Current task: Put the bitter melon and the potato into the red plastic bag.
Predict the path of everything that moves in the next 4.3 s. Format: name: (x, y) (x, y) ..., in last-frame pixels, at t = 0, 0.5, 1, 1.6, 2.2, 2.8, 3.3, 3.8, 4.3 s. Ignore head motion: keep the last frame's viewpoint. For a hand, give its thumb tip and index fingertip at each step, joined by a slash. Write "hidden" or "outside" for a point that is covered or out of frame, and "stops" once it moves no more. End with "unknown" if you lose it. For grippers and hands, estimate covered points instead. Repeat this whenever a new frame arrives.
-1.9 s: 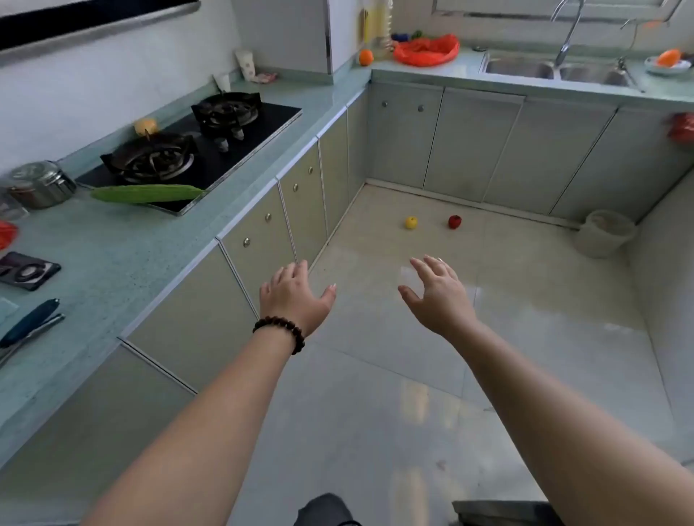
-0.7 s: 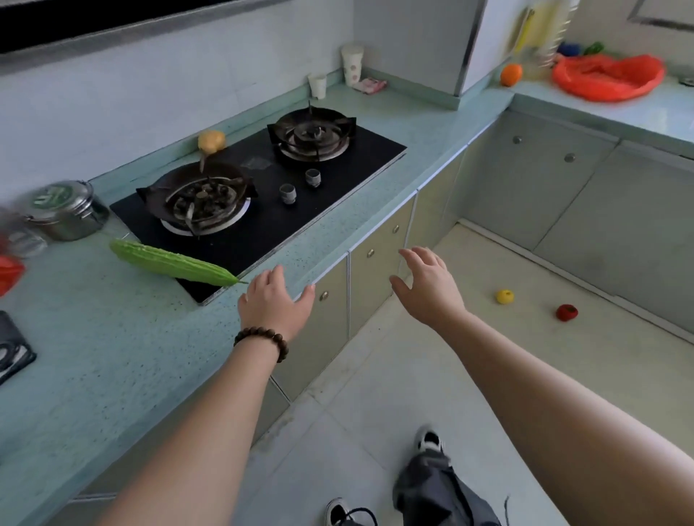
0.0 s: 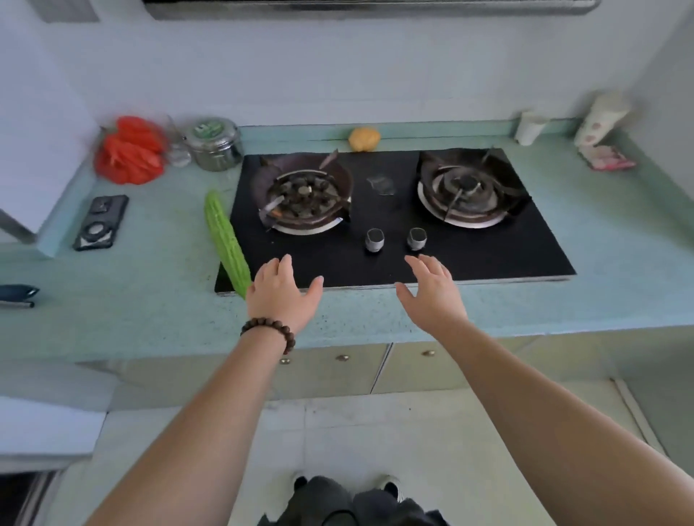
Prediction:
green bitter melon: (227, 244) (227, 244) (225, 233) (255, 182) (283, 178) (301, 164) (371, 160) (512, 247) (681, 353)
potato: (364, 139) (364, 139) (364, 139) (364, 139) (358, 136) (372, 120) (447, 156) (617, 312) outside
left hand: (319, 275)/(286, 254) (295, 246)/(261, 230) (255, 235)/(201, 223) (265, 180)/(239, 162) (296, 174)/(268, 151) (315, 161)/(287, 137) (383, 161)/(370, 135) (523, 254)/(526, 222) outside
right hand: (399, 281)/(410, 254) (369, 236)/(375, 213) (334, 208)/(340, 186) (358, 154)/(362, 134) (361, 143)/(356, 122) (366, 126)/(372, 102) (436, 160)/(457, 133) (594, 309)/(648, 299) outside

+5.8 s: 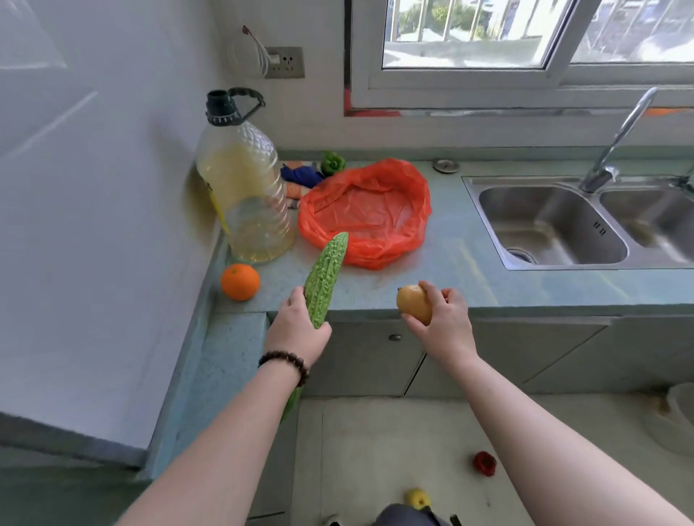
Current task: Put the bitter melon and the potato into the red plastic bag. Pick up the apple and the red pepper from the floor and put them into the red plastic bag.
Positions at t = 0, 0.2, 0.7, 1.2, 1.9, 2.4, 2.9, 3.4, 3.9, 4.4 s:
green bitter melon: (316, 307) (323, 272) (348, 198) (359, 206) (346, 199) stops
potato: (414, 303) (409, 267) (412, 201) (407, 195) (386, 183) (376, 185) (382, 192) stops
left hand: (324, 318)/(303, 285) (330, 282)/(311, 253) (359, 200)/(341, 189) (365, 206)/(352, 196) (348, 198)/(336, 191) (348, 199)/(334, 189) (362, 188)/(343, 177) (368, 203)/(348, 190) (358, 266)/(335, 247) (411, 399)/(385, 364)
right hand: (405, 312)/(420, 280) (401, 276)/(415, 247) (405, 208)/(415, 187) (401, 202)/(409, 183) (383, 193)/(389, 175) (378, 197)/(379, 176) (384, 183)/(391, 166) (391, 202)/(398, 186) (402, 260)/(412, 241) (481, 406)/(490, 379)

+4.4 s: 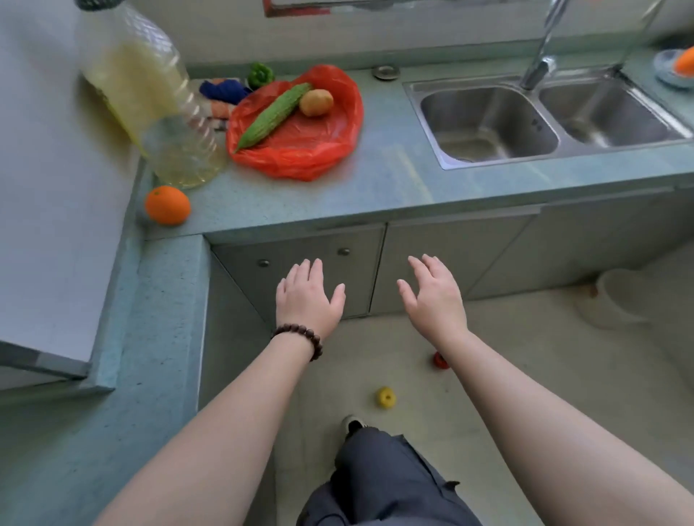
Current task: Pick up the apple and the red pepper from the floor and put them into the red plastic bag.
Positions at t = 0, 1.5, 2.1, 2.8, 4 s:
yellow apple: (385, 398) (385, 398) (385, 398) (404, 378) (417, 334)
red bell pepper: (440, 360) (440, 360) (440, 360) (440, 360) (474, 322)
left hand: (339, 283)/(315, 258) (447, 380)/(427, 372) (407, 401)/(381, 383) (414, 382)/(397, 367) (440, 337)/(406, 322)
right hand: (403, 280)/(413, 258) (495, 369)/(490, 353) (443, 378)/(440, 365) (438, 367)/(440, 342) (469, 335)/(469, 305)

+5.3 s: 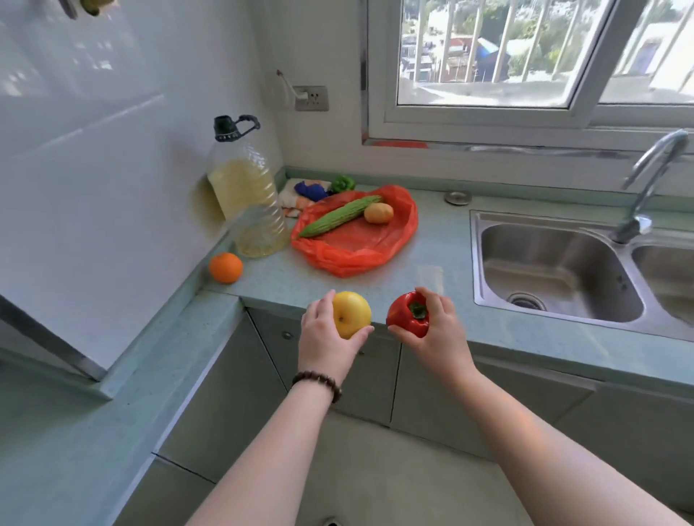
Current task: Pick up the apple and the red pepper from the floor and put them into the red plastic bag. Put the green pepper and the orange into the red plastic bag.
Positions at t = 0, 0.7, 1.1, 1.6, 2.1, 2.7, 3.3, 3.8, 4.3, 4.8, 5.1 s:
yellow apple: (349, 313) (318, 222) (328, 213) (330, 222) stops
red bell pepper: (409, 314) (368, 223) (357, 209) (350, 216) stops
green bell pepper: (343, 184) (343, 184) (343, 184) (343, 184) (343, 184) (338, 182) (322, 182) (286, 219) (287, 240) (323, 227) (365, 216)
orange: (226, 268) (226, 268) (226, 268) (226, 268) (226, 268) (226, 268) (226, 268) (226, 268) (229, 263) (285, 232) (328, 216)
left hand: (371, 325)/(333, 290) (335, 234)/(306, 213) (343, 224)/(317, 210) (341, 228)/(320, 215) (333, 206)/(313, 200) (317, 209)/(301, 206) (300, 215)/(279, 213) (249, 254)/(211, 241) (244, 269)/(219, 251) (297, 239)/(279, 222) (341, 224)/(324, 207)
right hand: (390, 328)/(414, 289) (356, 232)/(373, 207) (351, 218)/(362, 195) (348, 226)/(352, 202) (344, 197)/(354, 178) (332, 188)/(340, 169) (317, 190)/(326, 169) (278, 228)/(287, 204) (276, 250)/(288, 223) (310, 235)/(327, 210) (353, 223)/(370, 200)

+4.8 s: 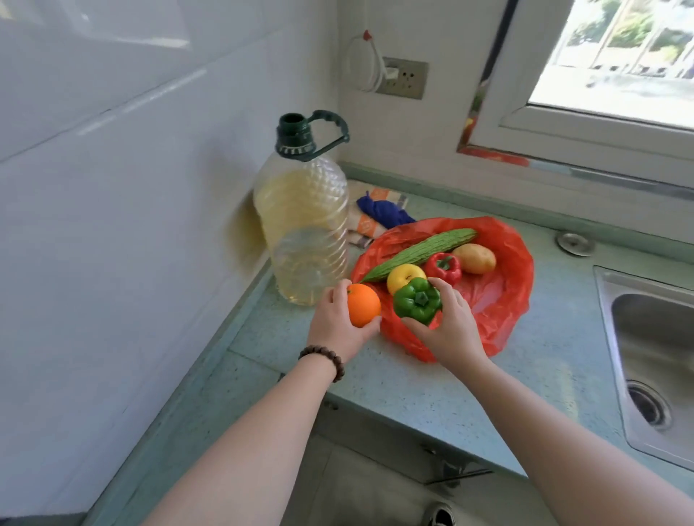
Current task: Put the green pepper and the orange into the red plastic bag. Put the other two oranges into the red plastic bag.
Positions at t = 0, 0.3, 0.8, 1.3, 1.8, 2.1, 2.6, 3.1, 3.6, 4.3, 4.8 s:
green bell pepper: (418, 300) (481, 290) (499, 276) (474, 279) (474, 279) (474, 279) (474, 279) (474, 279) hidden hidden hidden
orange: (361, 305) (430, 290) (468, 289) (457, 291) (473, 303) (473, 303) (473, 303) (473, 303) hidden hidden hidden
left hand: (380, 318)/(350, 281) (449, 304)/(419, 266) (480, 306)/(445, 268) (457, 307)/(437, 272) (474, 287)/(446, 263) (498, 291)/(474, 270) (610, 360)/(588, 328) outside outside outside outside
right hand: (402, 317)/(428, 277) (466, 304)/(492, 269) (497, 290)/(506, 254) (479, 294)/(486, 255) (487, 288)/(498, 255) (540, 288)/(552, 263) (685, 392)/outside outside outside outside outside

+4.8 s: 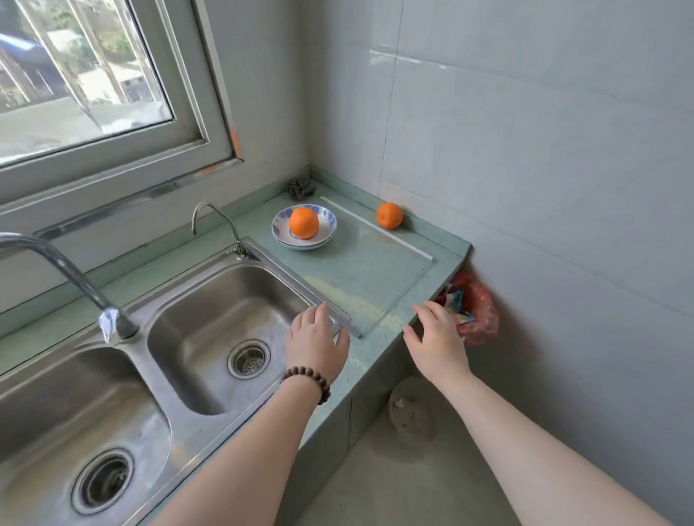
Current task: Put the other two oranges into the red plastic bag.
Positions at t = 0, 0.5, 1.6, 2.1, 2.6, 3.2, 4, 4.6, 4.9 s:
orange: (304, 222) (304, 222) (304, 222) (306, 223) (306, 222) (249, 269) outside hidden hidden
orange: (389, 216) (389, 216) (383, 215) (365, 208) (365, 210) (292, 235) outside outside outside
left hand: (343, 323)/(324, 302) (353, 275)/(334, 261) (335, 229)/(316, 220) (325, 218)/(290, 202) (328, 217)/(293, 208) (276, 258)/(231, 256) outside unknown
right hand: (406, 323)/(413, 304) (403, 269)/(406, 256) (391, 222)/(378, 206) (363, 218)/(361, 195) (359, 217)/(362, 196) (288, 246)/(286, 221) outside outside outside

